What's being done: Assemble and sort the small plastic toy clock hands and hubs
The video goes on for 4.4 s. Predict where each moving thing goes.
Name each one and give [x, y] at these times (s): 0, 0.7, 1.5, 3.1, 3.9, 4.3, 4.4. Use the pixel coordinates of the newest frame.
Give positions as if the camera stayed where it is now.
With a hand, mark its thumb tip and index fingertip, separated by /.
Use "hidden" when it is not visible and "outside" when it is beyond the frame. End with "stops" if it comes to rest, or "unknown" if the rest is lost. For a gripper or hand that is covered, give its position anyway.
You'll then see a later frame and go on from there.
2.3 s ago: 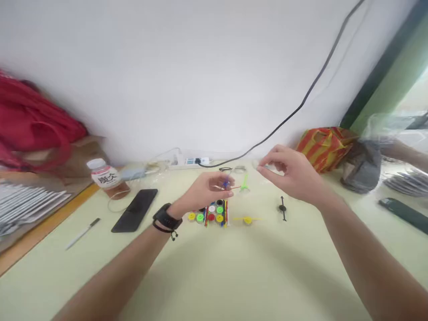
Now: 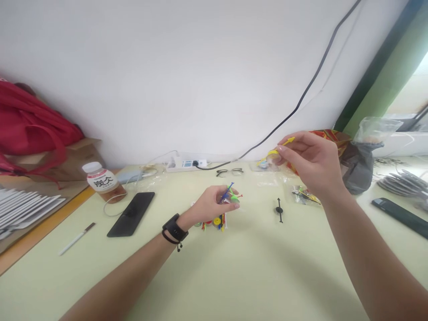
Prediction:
yellow assembled clock hands and hub: [276, 152] [253, 183] [246, 197] hidden [241, 194] hidden hidden
black assembled clock hands and hub: [279, 210] [279, 210] [278, 211] [252, 172] [245, 174] [238, 189] [238, 192]
left hand: [242, 207]/[240, 199] [245, 212]/[237, 209] [247, 210]/[246, 197] unknown
right hand: [278, 150]/[281, 149] [257, 181]/[252, 178] [285, 216]/[277, 212] [261, 173]/[259, 172] [256, 164]/[259, 166] [246, 179]/[248, 183] [249, 180]/[250, 183]

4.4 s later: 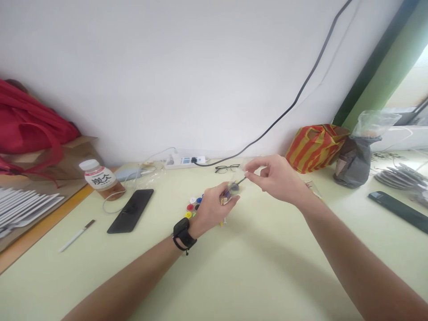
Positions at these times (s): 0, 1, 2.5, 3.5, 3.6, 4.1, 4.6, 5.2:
clear bag of colorful clock parts: [233, 191] [236, 192] [229, 224] [227, 241] [227, 240] [225, 242] stops
black assembled clock hands and hub: [235, 187] [237, 190] [227, 217] [228, 237] [226, 236] [223, 240] stops
left hand: [239, 197]/[232, 198] [243, 200]/[238, 198] [225, 211]/[228, 202] [224, 224]/[222, 220] [223, 223]/[222, 217] [214, 213]/[215, 208] [208, 213]/[214, 213] [218, 218]/[217, 211]
right hand: [247, 175]/[247, 178] [250, 192]/[249, 197] [240, 203]/[236, 203] [237, 221]/[236, 218] [236, 217]/[237, 217] [238, 211]/[236, 213] [241, 214]/[234, 217] [235, 214]/[233, 216]

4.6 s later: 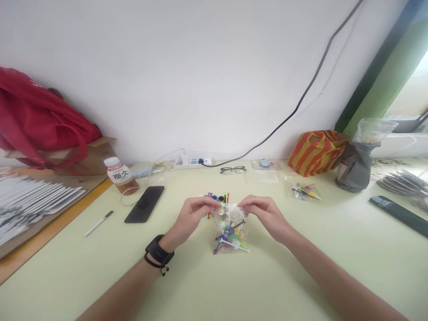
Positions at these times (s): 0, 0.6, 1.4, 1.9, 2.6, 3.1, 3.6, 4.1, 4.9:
clear bag of colorful clock parts: [231, 233] [230, 233] [228, 232] [229, 230] [228, 225] [227, 223] [227, 221] [228, 222] [228, 238]
black assembled clock hands and hub: [229, 231] [228, 230] [226, 229] [227, 227] [227, 222] [226, 219] [226, 215] [227, 219] [226, 230]
left hand: [216, 206]/[220, 206] [224, 210]/[223, 205] [220, 208]/[220, 206] [220, 209]/[219, 207] [217, 208]/[218, 206] [219, 207]/[219, 199] [216, 206]/[217, 203] [221, 210]/[222, 203] [227, 218]/[227, 221]
right hand: [245, 207]/[239, 210] [239, 206]/[238, 209] [239, 209]/[239, 212] [240, 211]/[239, 208] [245, 208]/[243, 206] [243, 206]/[238, 205] [243, 205]/[240, 204] [241, 209]/[235, 205] [236, 216]/[236, 226]

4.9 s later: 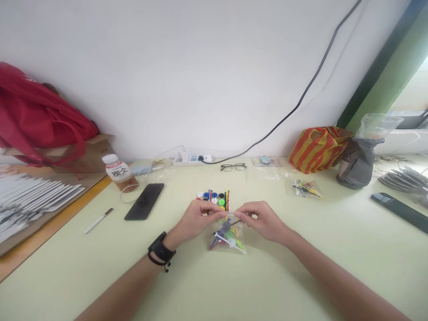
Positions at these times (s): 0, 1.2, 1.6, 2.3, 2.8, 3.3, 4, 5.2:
clear bag of colorful clock parts: [228, 235] hidden [299, 199] [299, 191] [307, 197] [303, 194] [309, 195] [309, 195]
red round hub: hidden hidden hidden [212, 208] [212, 208] [212, 208] [212, 208] [220, 211]
left hand: [226, 215]/[227, 218] [223, 210]/[222, 215] [226, 216]/[225, 219] [206, 198]/[215, 195] [212, 210]/[217, 203] [210, 209]/[214, 206] [212, 205]/[216, 199] [220, 213]/[225, 209]
right hand: [236, 213]/[235, 223] [287, 210]/[288, 220] [291, 210]/[298, 220] [299, 193]/[298, 183] [326, 185]/[319, 187] [318, 186]/[315, 188] [237, 206]/[226, 199] [236, 204]/[232, 206]

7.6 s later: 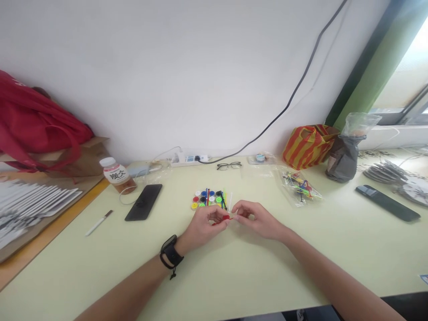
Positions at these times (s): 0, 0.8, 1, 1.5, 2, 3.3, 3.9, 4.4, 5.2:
red round hub: [226, 218] [227, 209] [226, 208] [227, 209] [230, 215] [265, 194] stops
red clock hand: [231, 218] [229, 211] [228, 208] [229, 209] [232, 216] [264, 190] [265, 194] stops
left hand: [230, 222]/[229, 221] [227, 213]/[226, 207] [226, 210]/[224, 206] [227, 210]/[226, 206] [231, 220]/[229, 213] [219, 211]/[223, 207] [227, 217]/[229, 214] [228, 219]/[227, 217] [228, 221]/[227, 218]
right hand: [235, 218]/[233, 218] [238, 213]/[231, 202] [238, 215]/[231, 195] [237, 211]/[250, 225] [232, 215]/[236, 223] [262, 194]/[264, 196] [232, 218]/[223, 209] [233, 219]/[225, 211] [234, 218]/[227, 207]

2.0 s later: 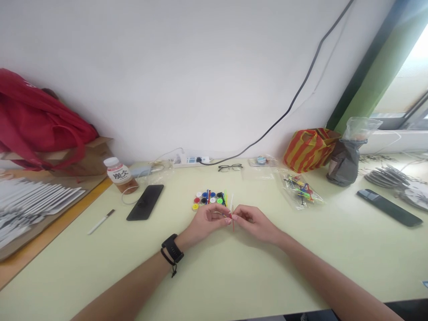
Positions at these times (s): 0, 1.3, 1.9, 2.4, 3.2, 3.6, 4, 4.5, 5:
red round hub: [231, 216] [266, 196] stops
red clock hand: [233, 218] [264, 192] [265, 196] stops
yellow round hub: hidden hidden [224, 214] [223, 218] [223, 219] [228, 229] [228, 231] stops
white clock hand: [232, 201] [232, 201] hidden hidden hidden hidden hidden hidden [245, 203]
left hand: [231, 222]/[230, 215] [220, 212]/[224, 209] [228, 218]/[229, 215] [229, 221]/[227, 218] [229, 223]/[227, 220] [233, 234]/[235, 228] [235, 237]/[236, 230] [238, 241]/[236, 235] [237, 239]/[245, 220]
right hand: [233, 217]/[236, 224] [262, 196]/[265, 198] [233, 219]/[224, 210] [233, 220]/[225, 212] [234, 220]/[228, 208] [240, 210]/[233, 210] [241, 207]/[238, 210] [240, 208]/[237, 210] [253, 194]/[250, 194]

